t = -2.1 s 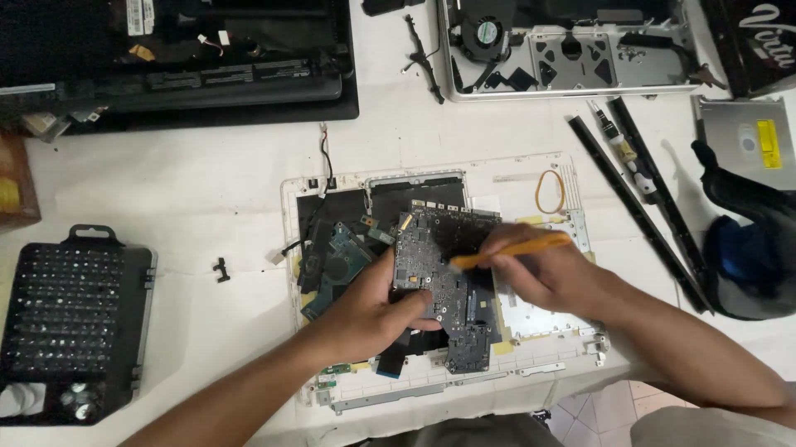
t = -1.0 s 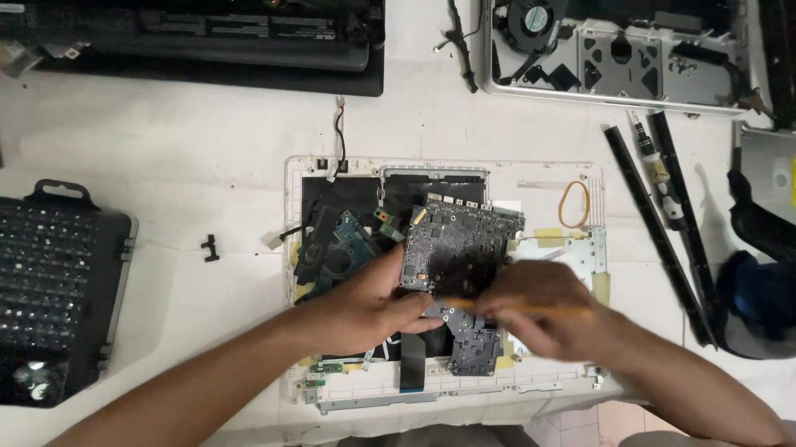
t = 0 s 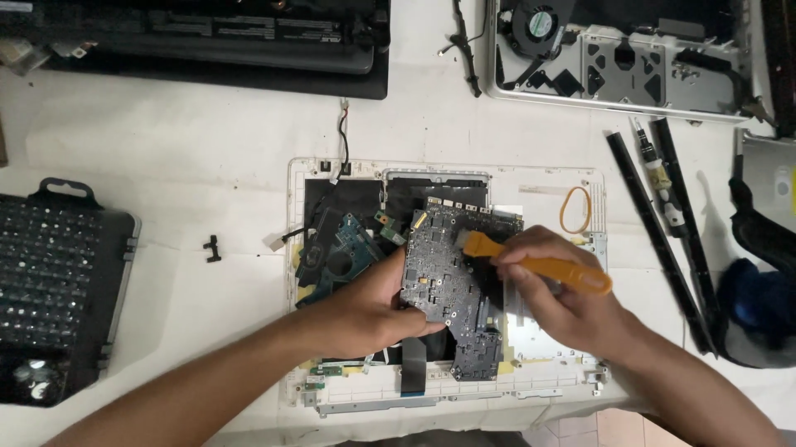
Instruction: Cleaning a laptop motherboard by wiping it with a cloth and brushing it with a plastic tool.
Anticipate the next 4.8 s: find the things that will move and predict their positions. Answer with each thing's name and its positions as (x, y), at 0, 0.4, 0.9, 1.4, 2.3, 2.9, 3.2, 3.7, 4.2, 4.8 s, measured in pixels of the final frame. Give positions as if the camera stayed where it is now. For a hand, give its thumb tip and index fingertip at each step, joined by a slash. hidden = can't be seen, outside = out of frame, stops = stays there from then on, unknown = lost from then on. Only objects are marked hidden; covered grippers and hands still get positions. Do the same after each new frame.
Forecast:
orange plastic brush: (537, 263) (520, 301) (545, 257) (530, 271) (516, 271) (519, 265) (515, 264) (498, 271) (514, 256) (507, 288)
left hand: (440, 324)/(454, 250) (441, 321)/(457, 254) (421, 324)/(450, 248) (421, 329)/(449, 250) (412, 334)/(447, 257) (404, 329)/(438, 257) (413, 330)/(452, 258) (410, 328)/(446, 258) (427, 329)/(461, 260) (419, 318)/(435, 255)
right hand: (510, 285)/(498, 273) (508, 304)/(488, 293) (524, 274)/(503, 266) (515, 277)/(494, 270) (505, 271)/(490, 272) (504, 265)/(492, 262) (500, 261)/(487, 255) (487, 263)/(471, 251) (498, 269)/(478, 256) (486, 304)/(468, 292)

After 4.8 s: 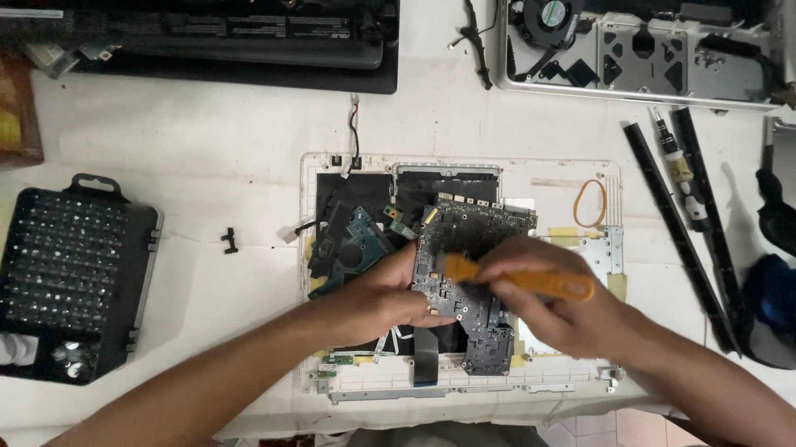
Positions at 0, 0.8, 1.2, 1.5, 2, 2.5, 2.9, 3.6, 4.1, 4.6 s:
black laptop motherboard: (471, 268) (446, 259) (439, 251) (443, 252) (465, 266) stops
orange plastic brush: (516, 278) (485, 302) (504, 320) (493, 332) (533, 242) (529, 275) (539, 250) (545, 250) (554, 238) (521, 295)
left hand: (429, 308)/(446, 246) (399, 317)/(423, 249) (405, 305)/(424, 246) (411, 307)/(437, 248) (430, 299)/(420, 245) (429, 296)/(448, 236) (433, 294)/(423, 231) (432, 294)/(412, 238) (431, 293)/(416, 239) (434, 293)/(445, 241)
right hand: (495, 294)/(477, 281) (468, 314)/(453, 303) (503, 327)/(479, 311) (483, 336)/(474, 321) (508, 249)/(495, 243) (505, 273)/(494, 273) (508, 259)/(501, 253) (512, 256)/(510, 265) (520, 248)/(518, 259) (491, 305)/(487, 308)

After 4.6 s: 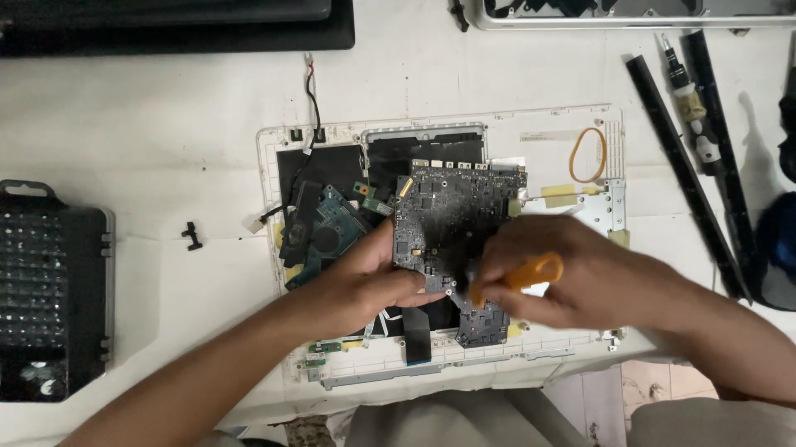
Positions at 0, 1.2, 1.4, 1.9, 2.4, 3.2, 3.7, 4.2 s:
orange plastic brush: (515, 278) (520, 319) (509, 311) (534, 257) (519, 278) (566, 185) (567, 179) (561, 192)
left hand: (422, 277)/(432, 217) (426, 271)/(428, 207) (427, 270)/(433, 208) (428, 272)/(442, 231) (428, 270)/(441, 213) (426, 270)/(443, 209) (424, 270)/(419, 202) (424, 271)/(406, 203)
right hand: (481, 292)/(478, 293) (492, 341)/(494, 336) (486, 339)/(482, 335) (505, 279)/(493, 275) (496, 280)/(478, 271) (530, 197)/(516, 204) (532, 188)/(518, 203) (525, 200)/(507, 195)

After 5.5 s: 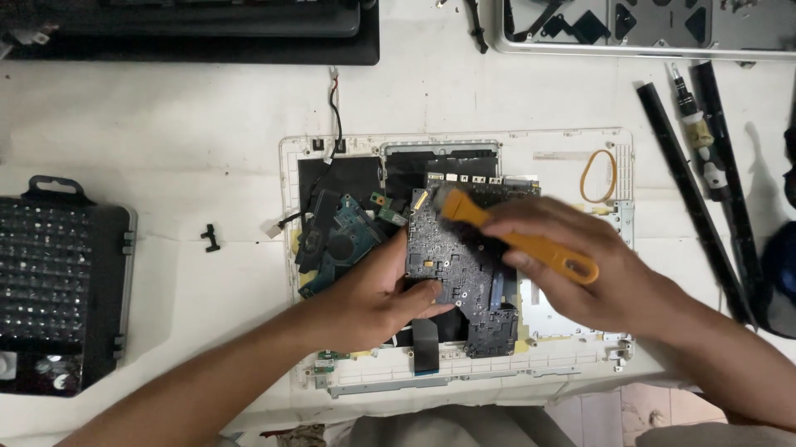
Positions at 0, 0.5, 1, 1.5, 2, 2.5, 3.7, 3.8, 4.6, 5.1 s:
black laptop motherboard: (468, 250) (468, 250) (471, 251) (472, 252) (472, 249) (471, 249) (472, 252) (471, 252) (481, 231) (472, 256)
orange plastic brush: (517, 236) (519, 226) (500, 267) (500, 283) (532, 234) (523, 264) (527, 261) (524, 267) (344, 341) outside
left hand: (443, 282)/(445, 215) (441, 282)/(437, 217) (444, 284)/(461, 231) (445, 285)/(447, 213) (442, 282)/(427, 217) (443, 283)/(430, 215) (445, 283)/(450, 219) (446, 284)/(452, 227) (454, 286)/(465, 268) (442, 296)/(444, 219)
right hand: (512, 270)/(487, 235) (509, 259)/(486, 228) (498, 285)/(473, 258) (500, 294)/(470, 270) (520, 263)/(496, 245) (511, 277)/(487, 263) (513, 280)/(489, 265) (512, 292)/(485, 276) (351, 367)/(305, 352) outside

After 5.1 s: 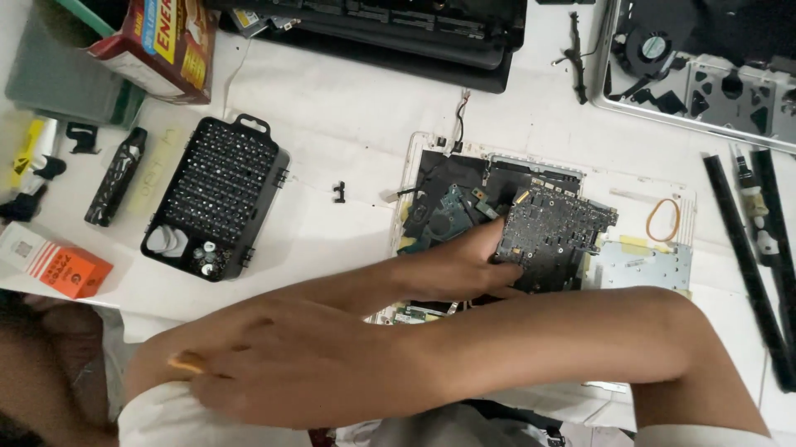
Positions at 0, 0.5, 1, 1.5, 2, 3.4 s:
black laptop motherboard: (550, 246) (551, 251) (546, 250) (548, 249) (546, 246) (548, 224)
orange plastic brush: (190, 365) (629, 224) (605, 261) (620, 249) (625, 242) (600, 250)
left hand: (522, 268)/(525, 217) (528, 263)/(537, 212) (525, 263)/(507, 218) (519, 270)/(531, 228) (507, 270)/(528, 234) (542, 247)/(547, 224)
right hand: (249, 374)/(216, 379) (623, 240)/(626, 216) (607, 253)/(592, 252) (615, 245)/(593, 252) (619, 247)/(596, 241) (552, 273)/(601, 276)

